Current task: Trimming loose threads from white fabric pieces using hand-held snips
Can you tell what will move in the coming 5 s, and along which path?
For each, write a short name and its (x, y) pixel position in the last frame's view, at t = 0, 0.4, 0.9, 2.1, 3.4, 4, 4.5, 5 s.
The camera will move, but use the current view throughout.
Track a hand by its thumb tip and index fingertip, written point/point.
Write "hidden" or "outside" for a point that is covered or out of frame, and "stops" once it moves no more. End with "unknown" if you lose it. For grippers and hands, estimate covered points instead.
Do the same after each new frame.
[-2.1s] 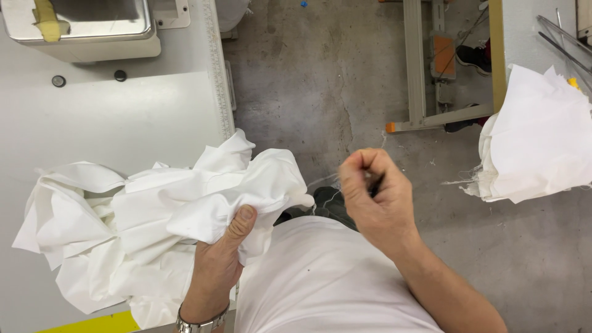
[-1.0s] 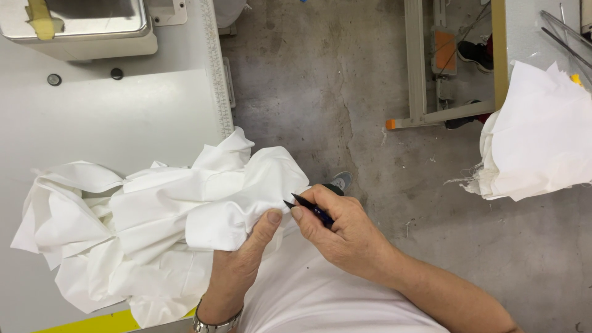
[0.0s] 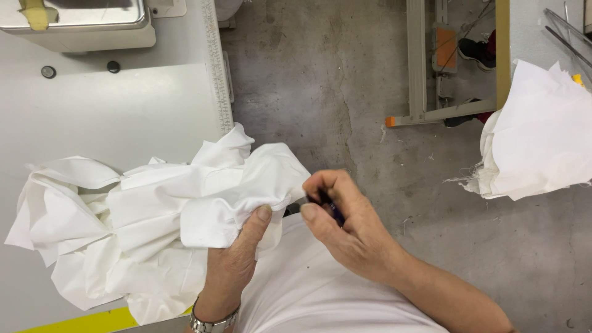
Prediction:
black thread snips: (328, 205) (306, 216) (309, 214) (312, 215) (310, 218) (311, 214) (313, 202) (315, 222)
left hand: (267, 207)/(259, 176) (267, 212)/(262, 180) (268, 215)/(261, 179) (287, 217)/(279, 190) (272, 212)/(265, 180) (276, 214)/(266, 180) (289, 217)/(280, 187) (283, 219)/(274, 189)
right hand: (304, 210)/(305, 197) (292, 223)/(282, 210) (293, 219)/(286, 214) (295, 217)/(300, 222) (298, 224)/(291, 213) (295, 220)/(294, 219) (303, 202)/(313, 215) (304, 212)/(298, 205)

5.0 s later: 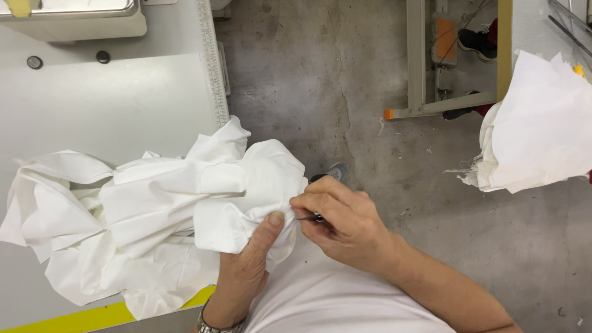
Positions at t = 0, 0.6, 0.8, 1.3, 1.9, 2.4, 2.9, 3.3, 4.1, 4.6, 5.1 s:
black thread snips: (313, 217) (346, 195) (364, 179) (315, 214) (316, 212) (317, 223) (360, 189) (324, 203) (303, 233) (363, 185) (321, 219)
left hand: (279, 214)/(271, 184) (278, 214)/(266, 174) (274, 213)/(258, 174) (274, 211)/(266, 179) (287, 219)/(280, 189) (265, 213)/(259, 185) (248, 204)/(242, 177) (268, 208)/(263, 196) (270, 204)/(273, 203) (245, 189)/(241, 155) (269, 210)/(271, 183)
right hand: (301, 208)/(296, 201) (321, 191)/(323, 197) (336, 180)/(331, 178) (300, 220)/(292, 214) (300, 213)/(308, 221) (297, 220)/(294, 204) (333, 187)/(333, 192) (289, 208)/(292, 204) (303, 209)/(294, 213) (324, 182)/(328, 189) (308, 206)/(307, 205)

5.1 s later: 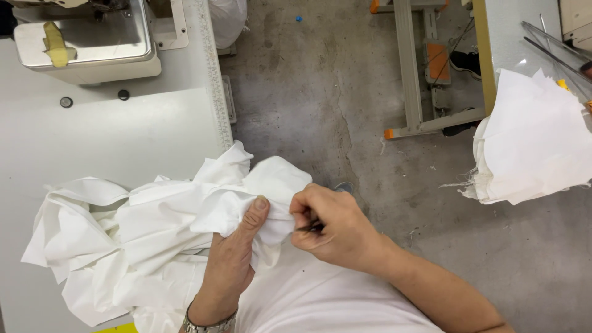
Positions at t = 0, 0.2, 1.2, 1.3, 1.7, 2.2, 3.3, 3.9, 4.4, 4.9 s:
black thread snips: (312, 227) (329, 208) (306, 209) (306, 207) (309, 209) (302, 219) (298, 232) (318, 209) (345, 190) (305, 219)
left hand: (266, 221)/(266, 196) (266, 199)/(272, 194) (250, 198)/(259, 177) (252, 199)/(260, 177) (273, 207)/(270, 187) (261, 208)/(261, 186) (265, 210)/(269, 197) (276, 217)/(270, 208) (269, 213)/(267, 197) (262, 210)/(258, 185)
right hand: (301, 215)/(299, 214) (307, 214)/(304, 215) (294, 215)/(286, 208) (293, 213)/(287, 209) (295, 210)/(295, 211) (286, 224)/(283, 219) (300, 220)/(289, 212) (296, 213)/(297, 217) (320, 192)/(318, 195) (292, 224)/(282, 210)

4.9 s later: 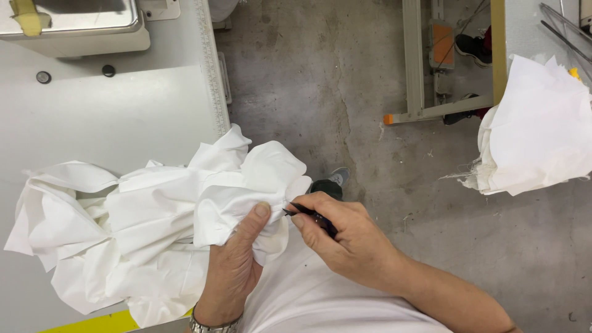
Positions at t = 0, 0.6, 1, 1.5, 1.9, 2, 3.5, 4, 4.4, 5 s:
white fabric garment: (168, 217) (167, 217) (168, 218) (167, 222) (167, 223) (167, 222) (117, 230) (140, 228) (150, 236) (154, 228)
black thread snips: (312, 216) (310, 213) (337, 198) (308, 227) (333, 215) (318, 227) hidden (317, 166) (280, 204) (373, 196)
left hand: (265, 205)/(259, 177) (268, 207)/(263, 180) (278, 213)/(264, 182) (267, 214)/(262, 192) (261, 215)/(256, 190) (263, 216)/(260, 193) (31, 240)/(8, 238) (97, 254)/(64, 213) (169, 235)/(171, 207) (203, 224)/(189, 191)
right hand: (297, 222)/(287, 206) (296, 217)/(285, 206) (318, 197)/(316, 194) (299, 216)/(290, 208) (309, 209)/(304, 198) (302, 216)/(293, 202) unknown

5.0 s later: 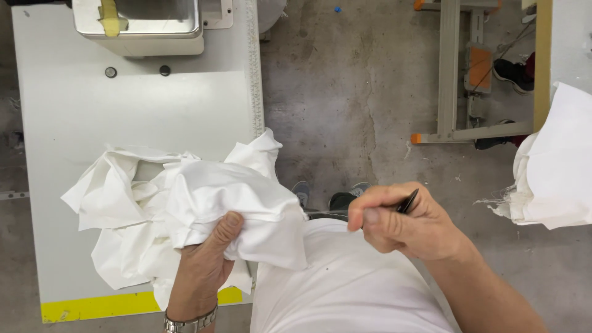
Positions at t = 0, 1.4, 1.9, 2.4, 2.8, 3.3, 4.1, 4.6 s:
white fabric garment: (192, 213) (196, 216) (198, 213) (201, 212) (198, 214) (198, 214) (171, 221) (187, 220)
black thread snips: (405, 203) (328, 223) (330, 221) (328, 217) (386, 208) (525, 226) (378, 196) (309, 181)
left hand: (236, 214)/(225, 183) (289, 215)/(273, 182) (292, 215)/(272, 180) (300, 218)/(279, 183) (280, 216)/(244, 179) (239, 208)/(220, 187) (172, 219)/(145, 195) (239, 227)/(224, 191)
right hand: (367, 215)/(351, 227) (316, 227)/(304, 212) (319, 224)/(307, 212) (317, 220)/(314, 220) (360, 217)/(358, 228) outside (546, 128)/(533, 131) (279, 197)/(283, 199)

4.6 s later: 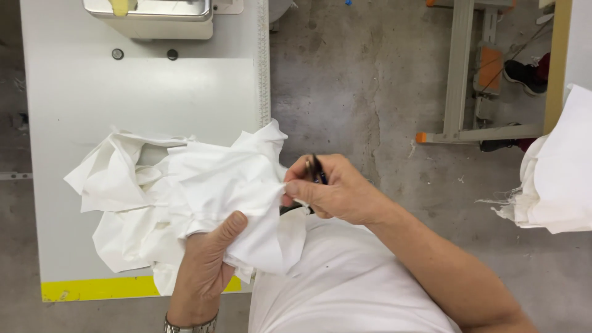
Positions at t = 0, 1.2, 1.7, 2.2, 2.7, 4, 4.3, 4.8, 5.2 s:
black thread snips: (316, 172) (309, 212) (311, 209) (344, 182) (330, 215) (311, 218) (312, 218) (364, 162) (315, 226)
left hand: (244, 215)/(230, 179) (268, 205)/(252, 178) (272, 207)/(254, 177) (273, 205)/(248, 178) (270, 207)/(249, 180) (268, 208)/(255, 180) (269, 208)/(258, 180) (277, 217)/(261, 189) (269, 211)/(273, 196)
right hand: (286, 187)/(289, 189) (296, 216)/(285, 212) (298, 213)/(292, 213) (320, 192)/(323, 191) (317, 205)/(312, 202) (300, 223)/(286, 213) (301, 222)/(286, 213) (349, 174)/(343, 180) (300, 220)/(294, 206)

